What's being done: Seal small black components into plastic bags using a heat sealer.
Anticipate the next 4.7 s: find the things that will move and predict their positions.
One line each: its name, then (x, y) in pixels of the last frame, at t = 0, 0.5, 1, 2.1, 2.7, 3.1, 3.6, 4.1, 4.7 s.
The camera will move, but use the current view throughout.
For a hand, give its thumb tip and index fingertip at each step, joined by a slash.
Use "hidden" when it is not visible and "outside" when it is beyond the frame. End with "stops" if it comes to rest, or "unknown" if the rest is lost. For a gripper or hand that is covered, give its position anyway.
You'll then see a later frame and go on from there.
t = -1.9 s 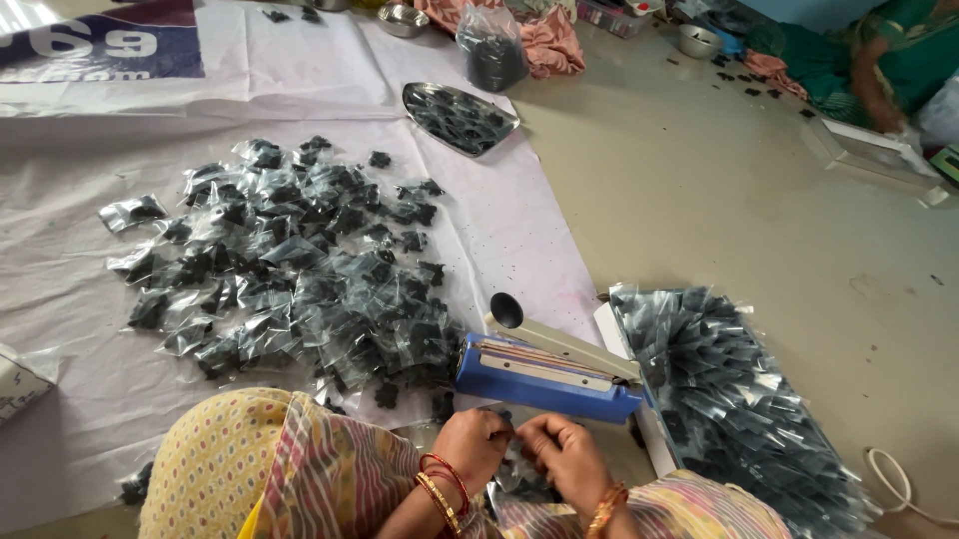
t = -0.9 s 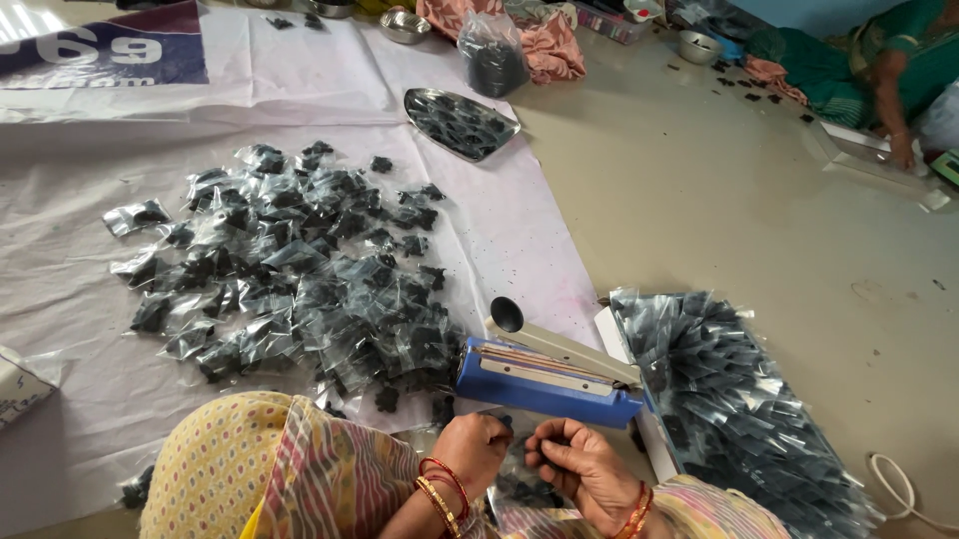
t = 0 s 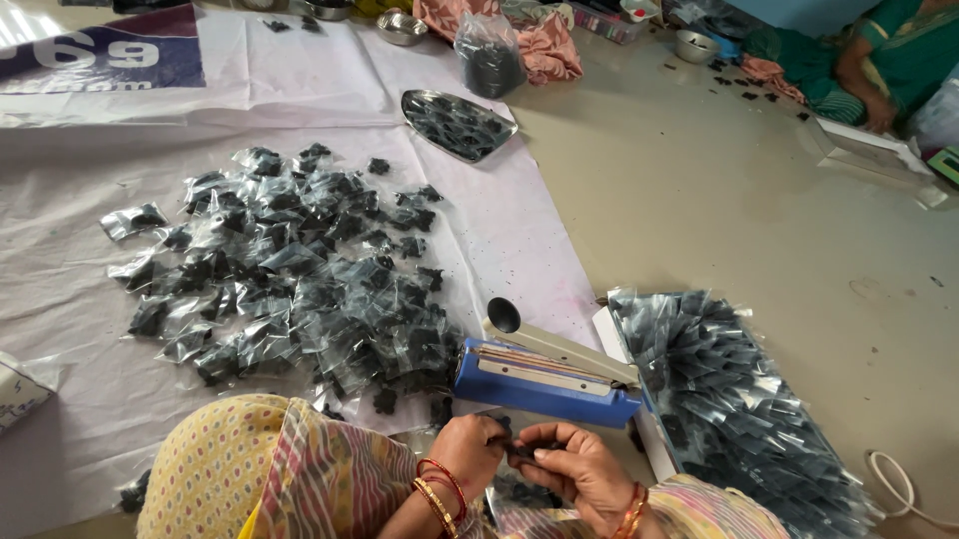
small clear plastic bag: (503, 433) (504, 437) (502, 435) (462, 415) (468, 423) (471, 426) (483, 426) (500, 434) (517, 429)
left hand: (497, 446)/(501, 442) (497, 445)/(507, 440) (498, 448)/(506, 446) (457, 393)/(462, 387) (460, 404)/(465, 404) (467, 409)/(471, 409) (476, 413)/(479, 413) (497, 394)/(485, 399) (504, 425)/(509, 422)
right hand: (541, 454)/(527, 438) (537, 453)/(523, 446) (536, 434)/(519, 446) (487, 471)/(495, 466) (498, 454)/(504, 447) (512, 465)/(512, 454) (494, 437)/(494, 430) (519, 431)/(510, 431) (527, 447)/(528, 440)

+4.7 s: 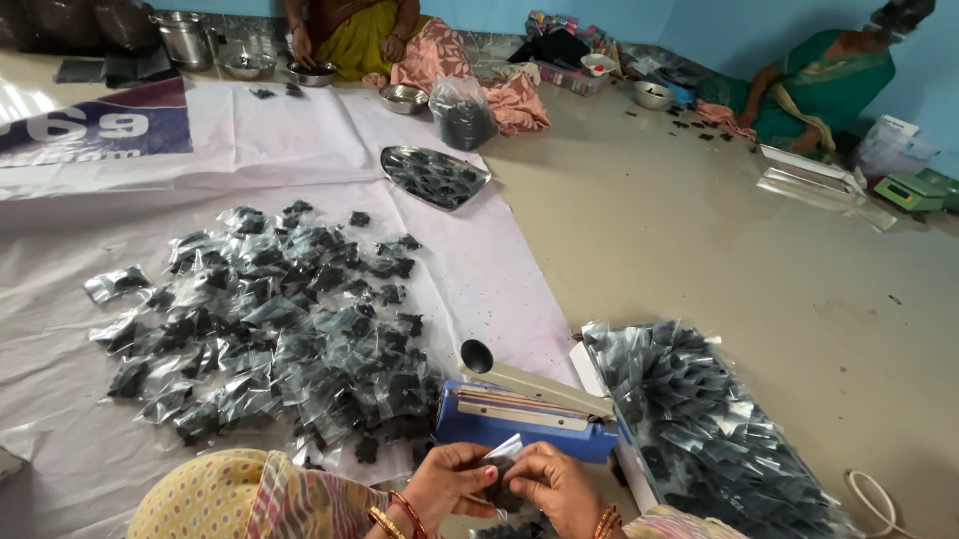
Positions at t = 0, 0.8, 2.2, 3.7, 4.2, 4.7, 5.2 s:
small clear plastic bag: (503, 469) (508, 463) (512, 448) (495, 451) (365, 402) hidden hidden
left hand: (490, 465)/(495, 462) (495, 465)/(500, 464) (497, 442)/(499, 449) (499, 438)/(498, 446) (386, 401)/(375, 416) (462, 495)/(453, 493) (491, 475)/(496, 480)
right hand: (514, 487)/(514, 479) (515, 481)/(519, 450) (526, 443)/(521, 440) (417, 359)/(444, 375) (521, 432)/(533, 438) (525, 480)/(540, 475) (525, 480)/(522, 475)

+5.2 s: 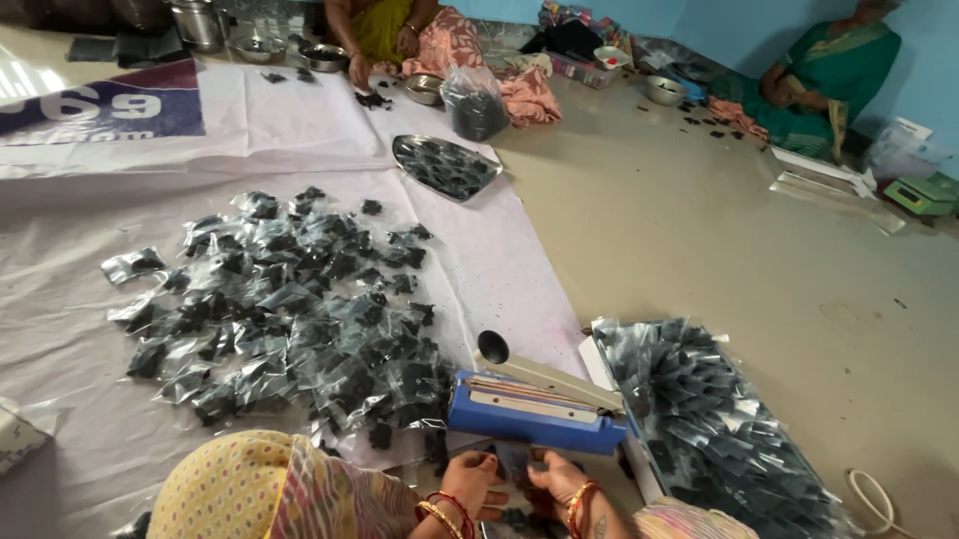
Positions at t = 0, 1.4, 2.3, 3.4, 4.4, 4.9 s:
small clear plastic bag: (511, 463) (506, 455) (506, 449) (509, 455) (504, 443) (497, 433)
left hand: (495, 457)/(499, 461) (510, 469)/(500, 443) (510, 466)/(497, 450) (515, 464)/(513, 462) (508, 443)/(506, 437) (500, 428)/(498, 428)
right hand: (527, 463)/(524, 458) (525, 471)/(527, 461) (534, 440)/(541, 435) (529, 460)/(529, 447) (517, 441)/(514, 437) (551, 353)/(547, 356)

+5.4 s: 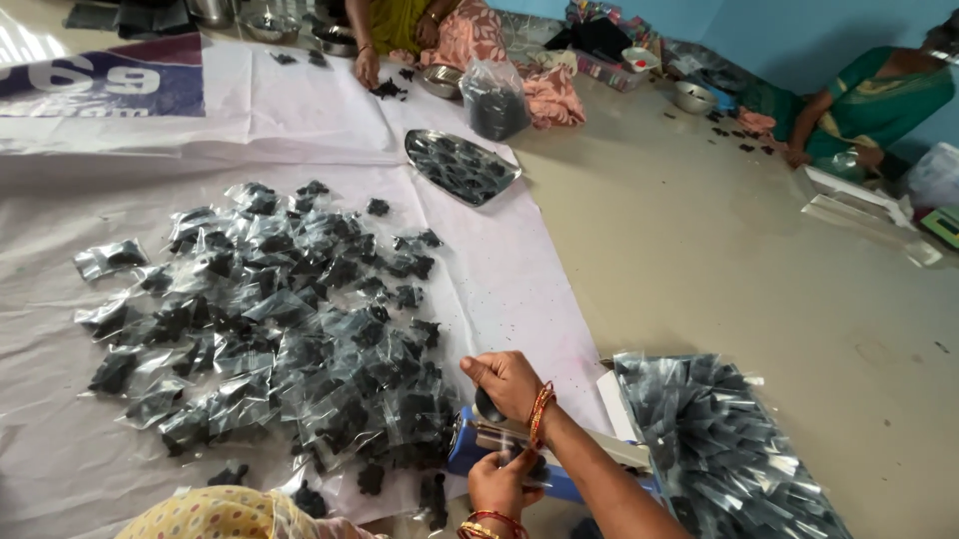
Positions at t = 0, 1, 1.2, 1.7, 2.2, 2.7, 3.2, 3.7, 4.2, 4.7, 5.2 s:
small clear plastic bag: (512, 452) (503, 457) (445, 424) (374, 415) hidden hidden hidden hidden hidden hidden hidden
small clear plastic bag: hidden hidden hidden hidden outside (534, 500) (528, 487) (521, 505) (523, 526) outside outside
small black component: hidden hidden hidden hidden hidden hidden hidden (560, 523) outside hidden hidden
left hand: (532, 449)/(528, 454) (505, 453)/(502, 456) (454, 412)/(448, 413) (409, 419)/(374, 419) (522, 509)/(519, 526) (500, 465)/(506, 477) (492, 452)/(500, 462) (488, 467)/(494, 481) (508, 482)/(511, 492) (557, 536)/(555, 523) outside/(537, 533)
right hand: (463, 359)/(488, 384) (509, 349)/(506, 351) (595, 408)/(593, 416) outside/(528, 532) (542, 533)/(540, 535) (522, 533)/(527, 529) outside/(485, 526) (570, 518)/(567, 509) (549, 537)/(550, 529) stops

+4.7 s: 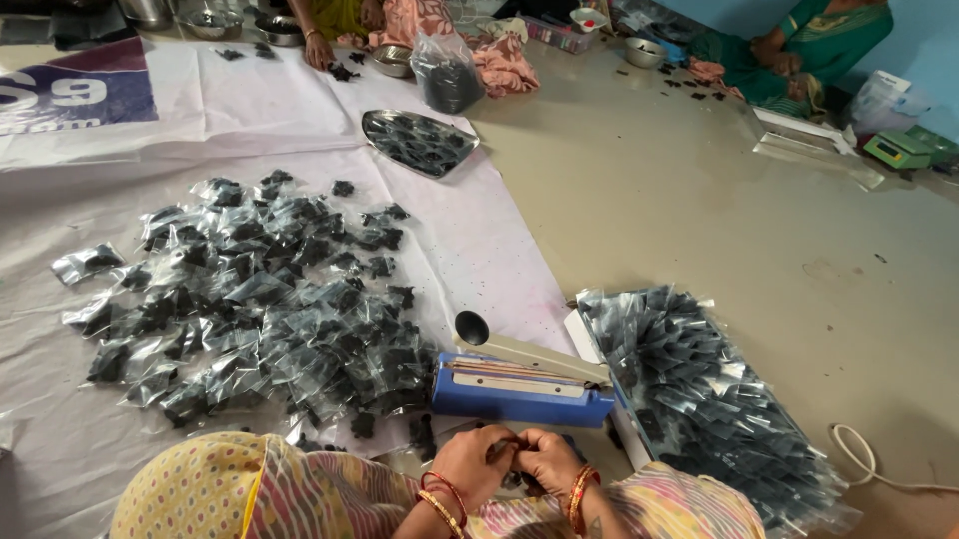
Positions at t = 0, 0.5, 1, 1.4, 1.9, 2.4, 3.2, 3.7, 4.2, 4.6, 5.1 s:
small clear plastic bag: (508, 455) (508, 458) (504, 459) (504, 463) (503, 473) (486, 446) (481, 449) (486, 447) (489, 463) (488, 457) (490, 464)
small black component: (565, 451) (565, 451) (565, 451) (565, 451) (565, 451) (565, 451) (565, 451) (565, 451) (565, 451) (578, 446) (534, 449)
left hand: (511, 446)/(510, 438) (504, 453)/(498, 450) (498, 457)/(492, 455) (498, 455)/(512, 455) (501, 451)/(508, 455) (486, 433)/(495, 435) (475, 432)/(487, 439) (481, 438)/(491, 440) (485, 454)/(492, 451) stops
right hand: (510, 455)/(510, 451) (515, 456)/(512, 449) (511, 456)/(514, 449) (509, 455)/(510, 445) (507, 455)/(508, 438) (528, 500)/(532, 485) (527, 526)/(524, 514) (535, 506)/(535, 504) (504, 472)/(500, 465) (579, 432)/(589, 432) (531, 447)/(537, 435)

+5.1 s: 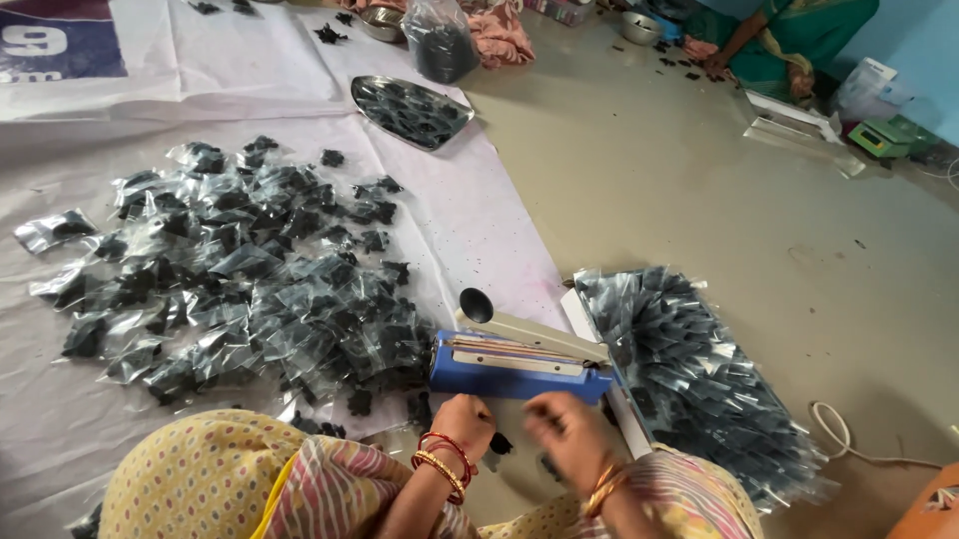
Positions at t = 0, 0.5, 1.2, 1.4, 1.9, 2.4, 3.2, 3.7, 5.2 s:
blue heat sealer with lever: (521, 361) (521, 361) (521, 361) (521, 361) (521, 361) (521, 361) (521, 361) (504, 380) (526, 368)
small clear plastic bag: (490, 436) (514, 426) (510, 428) (505, 423) (499, 413) (501, 400) (488, 405) (480, 395) (468, 380)
left hand: (485, 422)/(493, 421) (492, 383)/(485, 394) (507, 407)/(513, 413) (498, 397)/(505, 403) (488, 389)/(497, 393) (482, 388)/(480, 384) (499, 404)/(493, 403) (490, 386)/(483, 388) (470, 384)/(463, 385)
right hand: (533, 419)/(538, 408) (521, 438)/(509, 426) (525, 434)/(522, 432) (528, 424)/(525, 424) (515, 424)/(520, 421) (516, 391)/(514, 386) (502, 383)/(505, 378) (429, 292)/(455, 305) (598, 293)/(587, 301)

